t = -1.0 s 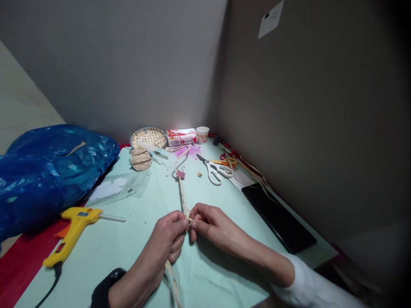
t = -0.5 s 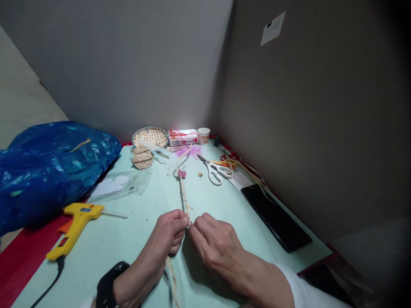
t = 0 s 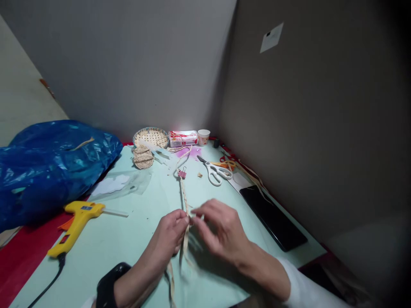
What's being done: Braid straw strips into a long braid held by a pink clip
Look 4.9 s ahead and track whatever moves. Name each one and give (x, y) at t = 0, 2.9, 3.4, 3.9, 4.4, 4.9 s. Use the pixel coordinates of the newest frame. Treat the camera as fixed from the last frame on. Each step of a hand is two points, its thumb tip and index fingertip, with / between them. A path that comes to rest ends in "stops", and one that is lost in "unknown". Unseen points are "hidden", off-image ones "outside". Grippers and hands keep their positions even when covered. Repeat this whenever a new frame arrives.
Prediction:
long straw strip: hidden (240, 174) (204, 234) (213, 245) (222, 232) (235, 241)
straw strip with dark tip: hidden (253, 189) (225, 239) (229, 164) (236, 198) (236, 198)
right hand: (195, 220)/(192, 216) (225, 145)/(224, 150) (193, 207)/(192, 203) (233, 176)/(226, 168) (201, 222)/(204, 224) (195, 207)/(198, 212)

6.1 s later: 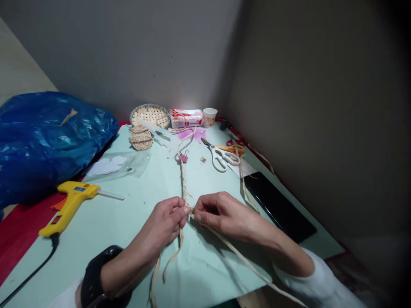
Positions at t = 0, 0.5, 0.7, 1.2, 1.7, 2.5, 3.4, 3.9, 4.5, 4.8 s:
long straw strip: (241, 255) (245, 253) (248, 248) (244, 256) (249, 254) (199, 219) (222, 240) (215, 252) (237, 250) (236, 249)
right hand: (195, 215)/(203, 224) (198, 218)/(201, 227) (196, 217)/(197, 223) (189, 213)/(196, 220) (193, 214)/(194, 225) (203, 214)/(200, 216) (199, 208)/(197, 208) (198, 209)/(195, 209) (204, 212)/(206, 218) (205, 209)/(207, 215)

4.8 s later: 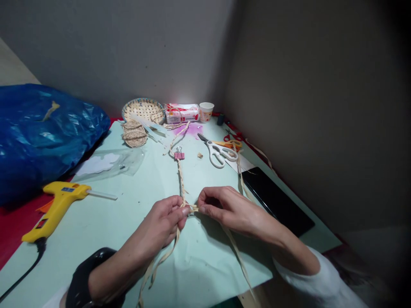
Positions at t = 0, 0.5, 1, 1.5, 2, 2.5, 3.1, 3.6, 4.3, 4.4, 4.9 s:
straw braid: (182, 185) (181, 184) (182, 185) (182, 184) (184, 184) (185, 183) (184, 181) (184, 179) (177, 193) (176, 193) (181, 187)
long straw strip: (235, 248) (233, 246) (248, 251) (232, 260) (191, 207) (190, 207) (218, 259) (214, 252) (187, 257) (187, 256) (204, 244)
left hand: (191, 206)/(184, 218) (193, 205)/(185, 215) (194, 205)/(186, 214) (192, 204)/(188, 216) (196, 207)/(192, 216) (193, 203)/(189, 218) (192, 206)/(193, 209) (183, 206)/(189, 211) (172, 214)/(172, 233) (173, 215)/(176, 232) (178, 215)/(179, 214)
right hand: (202, 207)/(205, 213) (197, 204)/(197, 208) (197, 206)/(194, 208) (197, 209)/(195, 214) (195, 209)/(199, 215) (192, 212)/(194, 219) (197, 207)/(194, 216) (192, 200)/(187, 212) (185, 210)/(176, 221) (185, 211)/(176, 222) (186, 204)/(189, 220)

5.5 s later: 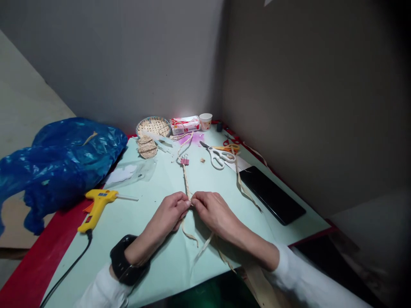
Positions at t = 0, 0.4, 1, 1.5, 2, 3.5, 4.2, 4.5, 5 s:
left hand: (193, 200)/(190, 207) (193, 201)/(188, 209) (194, 201)/(188, 212) (195, 201)/(191, 210) (195, 202)/(191, 211) (193, 213)/(195, 221) (181, 202)/(180, 207) (187, 197)/(183, 200) (195, 202)/(196, 200)
right hand: (196, 200)/(196, 211) (202, 207)/(199, 210) (200, 208)/(195, 215) (198, 225)/(192, 216) (201, 209)/(196, 215) (190, 195)/(193, 209) (191, 194)/(191, 209) (192, 193)/(191, 205) (190, 192)/(191, 204)

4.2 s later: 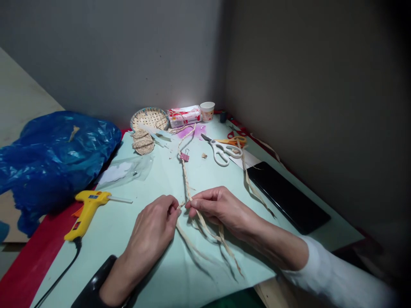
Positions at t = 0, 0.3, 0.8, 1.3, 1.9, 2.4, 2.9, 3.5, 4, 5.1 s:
left hand: (179, 206)/(178, 212) (185, 202)/(181, 205) (194, 208)/(197, 204) (191, 209)/(184, 213) (191, 202)/(190, 207) (190, 202)/(192, 207) (191, 202)/(193, 207) (191, 200)/(190, 208) (195, 203)/(192, 209) (194, 201)/(186, 214)
right hand: (189, 200)/(190, 216) (190, 198)/(189, 213) (188, 198)/(189, 212) (186, 199)/(188, 213) (185, 199)/(188, 212) (185, 199)/(188, 213) (187, 199)/(187, 214) (186, 196)/(181, 204) (188, 199)/(185, 211) (196, 204)/(194, 201)

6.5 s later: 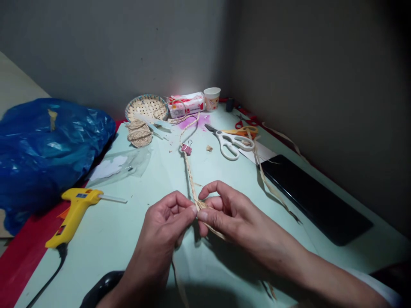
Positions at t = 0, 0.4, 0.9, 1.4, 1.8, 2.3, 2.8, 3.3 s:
straw braid: (191, 182) (192, 184) (191, 185) (191, 192) (182, 194) (178, 187) (182, 183) (184, 182)
left hand: (203, 204)/(194, 214) (201, 205)/(199, 213) (201, 207)/(195, 217) (200, 209)/(197, 218) (189, 211)/(183, 222) (183, 213)/(183, 220) (185, 215)/(189, 216) (183, 219)/(190, 226)
right hand: (197, 208)/(200, 203) (200, 212)/(204, 211) (212, 220)/(208, 229) (205, 245)/(195, 233) (194, 254)/(186, 236) (177, 215)/(181, 231) (185, 210)/(182, 232) (187, 206)/(182, 226)

